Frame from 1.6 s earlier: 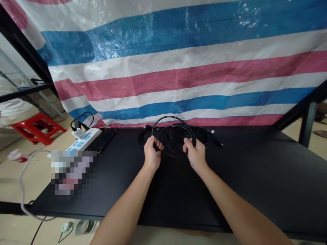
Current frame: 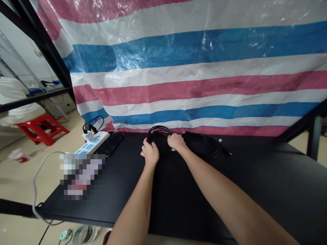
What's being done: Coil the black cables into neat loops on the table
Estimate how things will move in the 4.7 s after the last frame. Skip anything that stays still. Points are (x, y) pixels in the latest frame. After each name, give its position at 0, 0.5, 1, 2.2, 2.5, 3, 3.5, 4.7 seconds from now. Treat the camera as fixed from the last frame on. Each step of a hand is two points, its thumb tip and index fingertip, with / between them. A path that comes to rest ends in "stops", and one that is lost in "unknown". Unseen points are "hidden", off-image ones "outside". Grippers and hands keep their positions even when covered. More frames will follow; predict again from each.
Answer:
black cable with silver plugs: (160, 137) (160, 142) (159, 143) (170, 144) stops
black cable with silver plugs: (202, 144) (202, 144) (202, 144) (201, 144) (203, 140) (197, 139) (188, 138) (187, 136)
left hand: (152, 143)/(148, 138) (154, 148)/(150, 141) (168, 155)/(171, 151) (167, 146)/(167, 143) (166, 145)/(165, 140) (179, 149)/(177, 141) (154, 135)/(156, 144) (141, 140)/(147, 143)
right hand: (168, 136)/(168, 140) (169, 139)/(168, 135) (167, 143)/(167, 143) (214, 144)/(218, 148) (217, 141)/(219, 139) (216, 148)/(215, 146) (231, 141)/(230, 141) (250, 137)/(245, 144)

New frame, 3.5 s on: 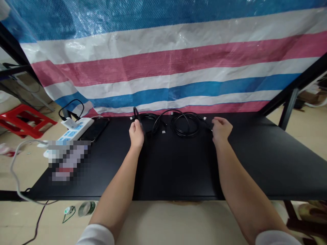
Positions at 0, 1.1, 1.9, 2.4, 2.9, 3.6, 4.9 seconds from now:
black cable with silver plugs: (173, 118) (170, 117) (175, 116) (169, 117) (175, 119) (169, 126) (161, 130)
left hand: (135, 117)/(138, 126) (123, 124)/(128, 126) (125, 124)/(130, 124) (134, 125)/(138, 127) (141, 124)/(145, 126) (154, 125)/(152, 124) (146, 120)/(144, 127)
right hand: (211, 118)/(211, 118) (225, 111)/(222, 119) (207, 109)/(208, 117) (170, 127)/(184, 123) (202, 110)/(195, 125) (179, 125)/(188, 128) (166, 125)/(169, 132)

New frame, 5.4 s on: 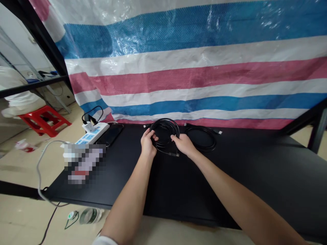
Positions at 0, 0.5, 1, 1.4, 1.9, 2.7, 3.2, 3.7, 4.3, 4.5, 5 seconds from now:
black cable with silver plugs: (165, 136) (157, 132) (157, 134) (158, 134) (164, 133) stops
black cable with silver plugs: (201, 137) (201, 137) (201, 137) (201, 137) (200, 136) (199, 137) (207, 135) (201, 137) (183, 158) (186, 163) (187, 127)
left hand: (155, 130)/(149, 129) (154, 136)/(148, 129) (158, 137)/(156, 133) (166, 145)/(166, 138) (167, 141)/(168, 136) (163, 137)/(163, 133) (172, 138)/(167, 128) (179, 138)/(175, 144) (151, 125)/(156, 143) (156, 125)/(158, 141) (125, 126)/(136, 138)
right hand: (169, 136)/(172, 142) (162, 133)/(167, 133) (162, 134)/(163, 126) (167, 130)/(164, 126) (211, 136)/(211, 135) (211, 138)/(211, 140) (222, 130)/(223, 130) (231, 130)/(221, 133) (205, 142)/(201, 135) (198, 146)/(193, 143) (237, 129)/(241, 131)

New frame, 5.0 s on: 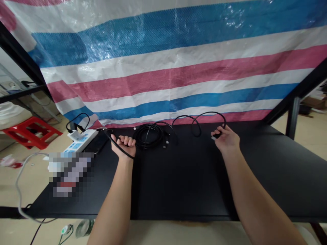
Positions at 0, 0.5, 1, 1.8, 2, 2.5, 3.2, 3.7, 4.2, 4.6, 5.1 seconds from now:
bunch of coiled black cable: hidden hidden hidden hidden hidden hidden hidden (148, 137) (148, 137) (147, 138) (174, 137)
black cable with silver plugs: (173, 127) (176, 132) (174, 128) (178, 129) (179, 128) (180, 132) (166, 136) (146, 131) (147, 135) (147, 137) (174, 136)
left hand: (110, 132)/(121, 143) (121, 127)/(128, 141) (127, 125)/(134, 138) (145, 127)/(146, 140) (145, 127)/(147, 140) (155, 133)/(153, 137) (153, 132)/(149, 141) (134, 133)/(134, 131) (138, 139)/(136, 135) (136, 138)/(136, 134) (151, 141)/(154, 138)
right hand: (219, 124)/(223, 126) (210, 123)/(212, 129) (208, 123)/(207, 130) (203, 122)/(202, 135) (174, 143)/(188, 138) (189, 128)/(196, 139) (172, 135)/(175, 145) (157, 129)/(158, 134) (156, 131)/(157, 127) (151, 141)/(155, 143) (181, 140)/(185, 143)

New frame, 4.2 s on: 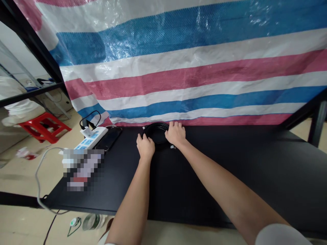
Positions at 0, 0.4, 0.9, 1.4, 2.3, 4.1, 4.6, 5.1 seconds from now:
bunch of coiled black cable: (157, 137) (157, 137) (185, 138) (193, 136) stops
black cable with silver plugs: (157, 135) (157, 136) (185, 136) (192, 135) (194, 132) (184, 128) (187, 129) (194, 129)
left hand: (148, 138)/(146, 134) (146, 137)/(146, 133) (161, 140)/(165, 138) (155, 137)/(158, 136) (157, 137)/(159, 136) (146, 128)/(146, 138) (149, 128)/(150, 136) (155, 129)/(156, 138)
right hand: (166, 131)/(167, 127) (161, 141)/(165, 143) (192, 141)/(196, 145) (203, 137)/(202, 137) (207, 133)/(207, 136) (216, 128)/(219, 129) (210, 128)/(209, 136) (210, 125)/(211, 135)

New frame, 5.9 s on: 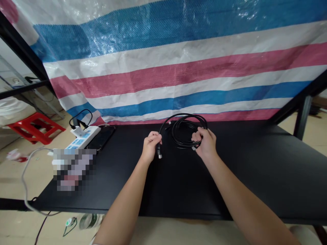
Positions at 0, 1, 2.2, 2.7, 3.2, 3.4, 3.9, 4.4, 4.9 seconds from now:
black cable with silver plugs: (185, 131) (150, 132) (147, 134) (149, 134) (149, 133) (145, 134) (144, 134) (143, 137) (144, 134)
left hand: (163, 134)/(160, 144) (138, 135)/(138, 132) (144, 142)/(147, 136) (158, 145)/(159, 146) (153, 144)/(157, 143) (147, 143)/(151, 141) (150, 143)/(150, 143) (156, 138)/(155, 139) (151, 143)/(148, 140)
right hand: (196, 126)/(202, 135) (159, 133)/(159, 136) (148, 145)/(151, 137) (183, 132)/(182, 130) (199, 131)/(198, 131) stops

